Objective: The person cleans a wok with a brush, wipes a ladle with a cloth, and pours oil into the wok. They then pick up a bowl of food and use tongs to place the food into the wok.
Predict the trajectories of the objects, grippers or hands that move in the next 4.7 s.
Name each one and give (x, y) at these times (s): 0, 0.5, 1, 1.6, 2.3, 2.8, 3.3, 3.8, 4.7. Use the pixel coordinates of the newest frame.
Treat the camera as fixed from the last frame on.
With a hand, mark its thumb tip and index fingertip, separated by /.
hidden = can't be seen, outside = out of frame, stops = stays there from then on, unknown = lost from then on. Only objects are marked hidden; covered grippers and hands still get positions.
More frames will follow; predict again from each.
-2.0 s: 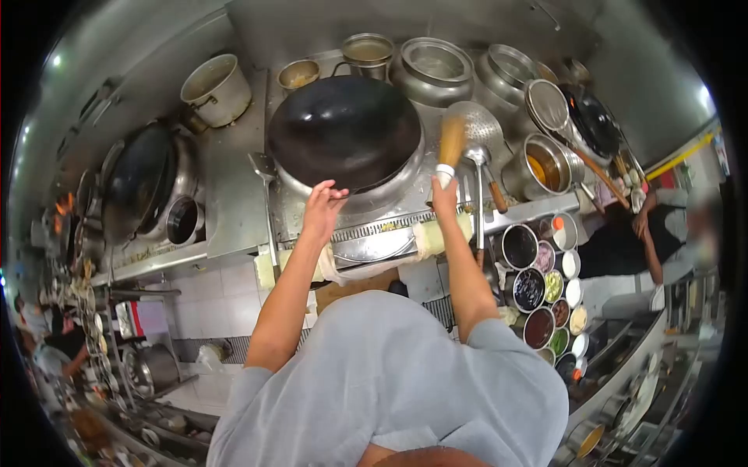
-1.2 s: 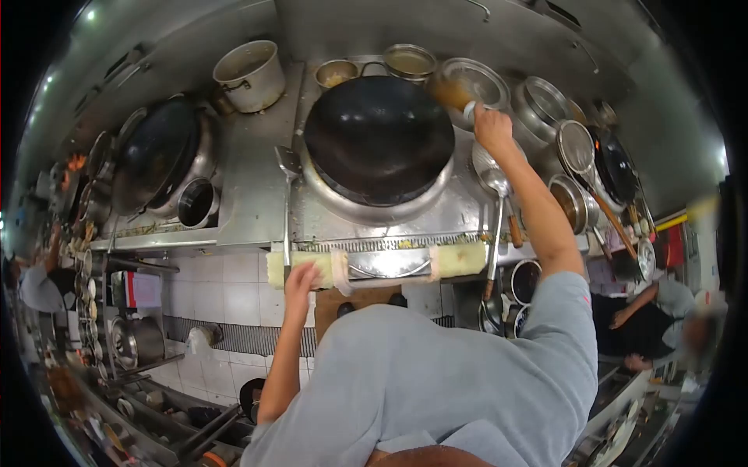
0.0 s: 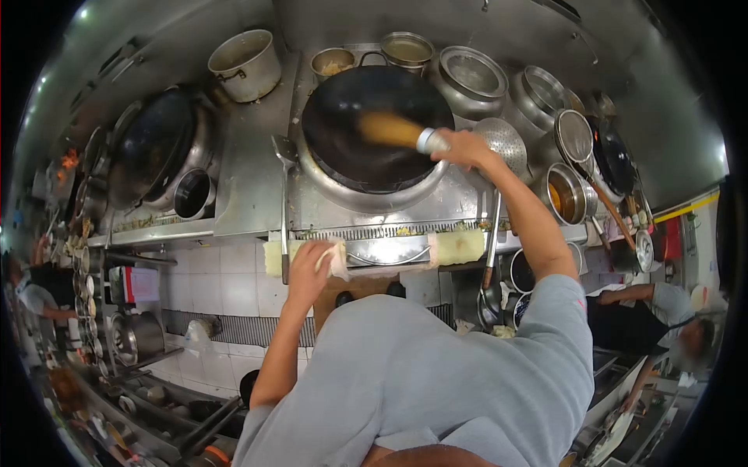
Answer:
bamboo wok brush: (404, 134) (486, 164) (472, 207) (425, 449) outside hidden hidden hidden hidden
long steel ladle with wooden grip: (496, 216) (496, 216) (496, 216) (496, 216) (496, 216) (496, 216) (496, 216) (496, 215) (530, 198)
left hand: (328, 257)/(330, 246) (399, 191)/(395, 191) (408, 207)/(411, 188) (398, 322)/(399, 320) (332, 348)/(329, 346) (359, 343)/(363, 339) (364, 300)/(357, 299) (335, 270)/(340, 264) (362, 293)/(365, 290)
right hand: (437, 158)/(440, 137) (466, 186)/(471, 188) (459, 251)/(470, 242) (421, 441)/(415, 439) (431, 457)/(425, 454) (389, 403)/(380, 402) (437, 397)/(436, 395) (478, 297)/(494, 289) (466, 291)/(472, 295)

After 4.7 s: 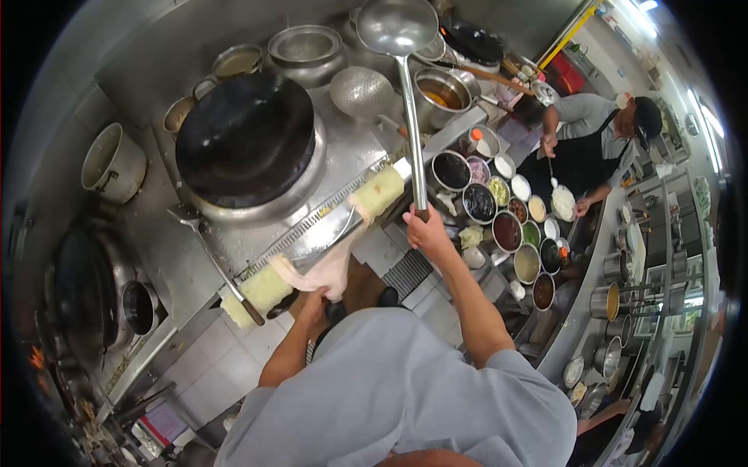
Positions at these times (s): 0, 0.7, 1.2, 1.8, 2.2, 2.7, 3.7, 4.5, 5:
long steel ladle with wooden grip: (409, 107) (246, 257) (252, 258) (252, 266) (324, 296) (258, 254) (235, 338) (340, 223) (285, 194)
small folded white cloth: (499, 257) (499, 257) (499, 257) (499, 257) (499, 257) (499, 257) (499, 258) (432, 130) (397, 225)
left hand: (328, 286)/(329, 282) (338, 287)/(331, 295) (343, 297)/(337, 292) (334, 292)/(326, 293) (298, 281)/(299, 279) (330, 276)/(343, 275) (323, 352)/(326, 361) (406, 295)/(397, 299) (341, 293)/(325, 295)
right hand: (404, 213)/(413, 213) (328, 290)/(328, 289) (335, 299)/(330, 294) (330, 309)/(327, 305) (389, 333)/(393, 326) (381, 342)/(364, 327) (498, 261)/(494, 263) (424, 145)/(437, 137) (389, 226)/(385, 196)

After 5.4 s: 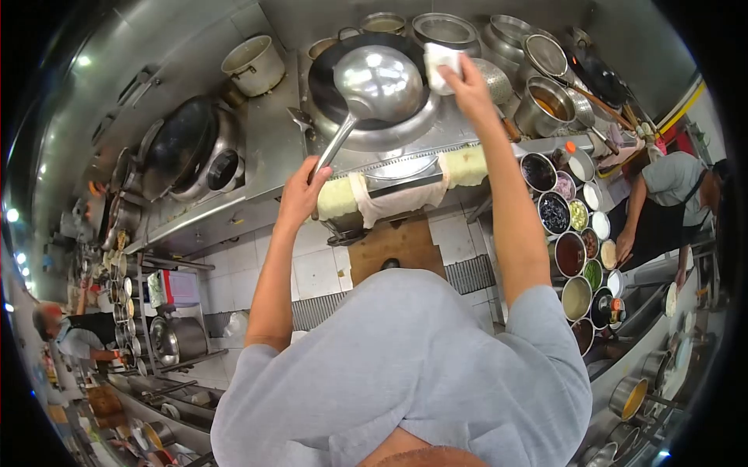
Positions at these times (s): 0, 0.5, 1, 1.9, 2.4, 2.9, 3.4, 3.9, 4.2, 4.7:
long steel ladle with wooden grip: (339, 137) (334, 146) (336, 133) (342, 133) (386, 136) (387, 126) (325, 163) (309, 174) (290, 179) (410, 83)
small folded white cloth: (443, 65) (397, 53) (403, 74) (361, 41) (413, 36) (505, 113) (551, 283) stops
left hand: (330, 169)/(323, 164) (326, 174)/(314, 165) (338, 165)/(340, 165) (334, 149)/(350, 169) (373, 158)/(388, 183) (376, 148)/(395, 169) (320, 165)/(340, 180) (306, 182)/(329, 192) (306, 186)/(316, 197) (423, 121)/(426, 120)
right hand: (441, 67)/(440, 58) (394, 55)/(386, 44) (407, 80)/(404, 66) (379, 54)/(376, 43) (424, 46)/(419, 37) (514, 118)/(506, 84) (548, 282)/(553, 284) (549, 281)/(541, 284) (534, 270)/(522, 267) (426, 166)/(426, 158)

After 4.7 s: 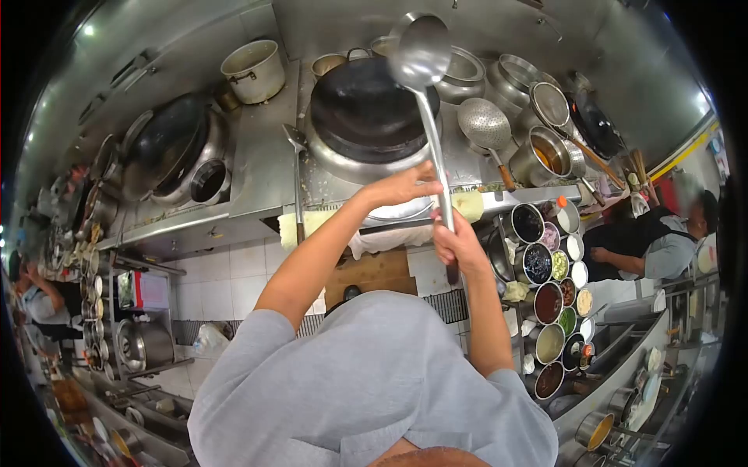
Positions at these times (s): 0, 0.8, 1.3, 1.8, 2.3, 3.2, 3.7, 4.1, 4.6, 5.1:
long steel ladle with wooden grip: (432, 138) (571, 165) (559, 162) (574, 165) (561, 164) (422, 121) (420, 119) (517, 111) (565, 172) (558, 162)
left hand: (440, 182)/(440, 177) (399, 149)/(394, 150) (395, 162)/(394, 143) (388, 173)/(389, 144) (386, 175)/(387, 144) (390, 174)/(388, 145) (388, 173)/(385, 145) (384, 170)/(380, 148) (316, 301)/(312, 311) (316, 292)/(319, 299)
right hand: (437, 229)/(435, 218) (561, 179)/(563, 181) (562, 162)/(564, 167) (582, 166)/(577, 161) (568, 164)/(555, 158) (430, 120)/(422, 123) (416, 131)/(414, 134) (514, 119)/(509, 113) (558, 177)/(558, 183) (563, 162)/(566, 167)

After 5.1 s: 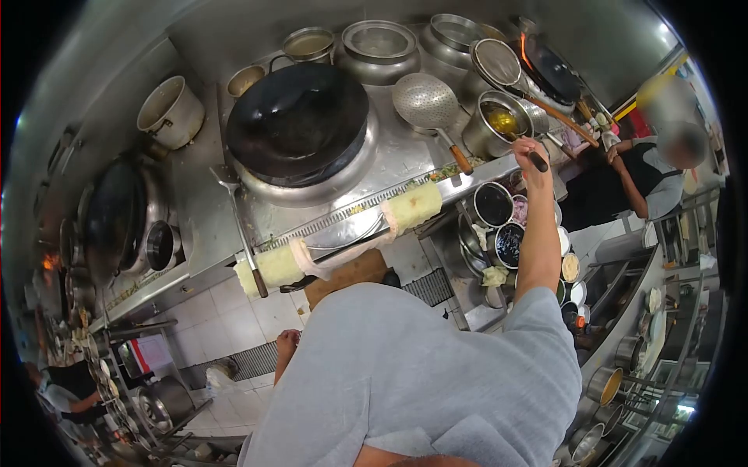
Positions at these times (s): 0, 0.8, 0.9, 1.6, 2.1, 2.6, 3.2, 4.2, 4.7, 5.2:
long steel ladle with wooden grip: (517, 137) (511, 98) (490, 86) (324, 134) (350, 109) (394, 108) (519, 139) (538, 131) (513, 121) (375, 103)
left hand: (291, 329)/(297, 334) (301, 242)/(291, 224) (308, 219)/(295, 194) (315, 209)/(301, 179) (310, 214)/(306, 204) (347, 246)/(342, 254) (335, 249)/(334, 254) (346, 256)/(354, 257) (325, 249)/(328, 243) (313, 199)/(306, 179)
right hand: (523, 135)/(527, 140) (516, 100)/(503, 99) (500, 84)/(486, 83) (324, 147)/(328, 147) (360, 119)/(345, 115) (401, 112)/(391, 109) (512, 149)/(512, 153) (545, 132)/(531, 128) (520, 121)/(511, 122) (390, 99)/(373, 104)

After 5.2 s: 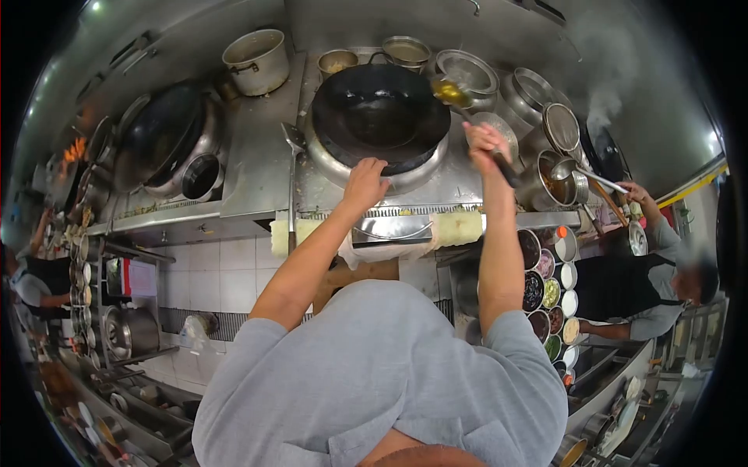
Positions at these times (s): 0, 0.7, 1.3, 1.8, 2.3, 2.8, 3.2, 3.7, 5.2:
long steel ladle with wooden grip: (471, 123) (430, 115) (572, 197) (561, 191) (582, 195) (566, 189) (535, 124) (422, 127) (561, 192)
left hand: (387, 183)/(387, 163) (341, 223)/(335, 230) (389, 241)/(394, 238) (400, 248)/(405, 247) (410, 248)/(414, 247) (397, 247)/(402, 245) (391, 246)/(393, 243) (386, 189)/(385, 161) (385, 231)/(393, 233)
right hand: (485, 124)/(469, 123) (431, 120)/(424, 122) (563, 200)/(561, 205) (563, 188)/(566, 191) (585, 199)/(587, 204) (569, 190)/(572, 197) (546, 132)/(534, 127) (421, 135)/(419, 133) (565, 190)/(568, 194)

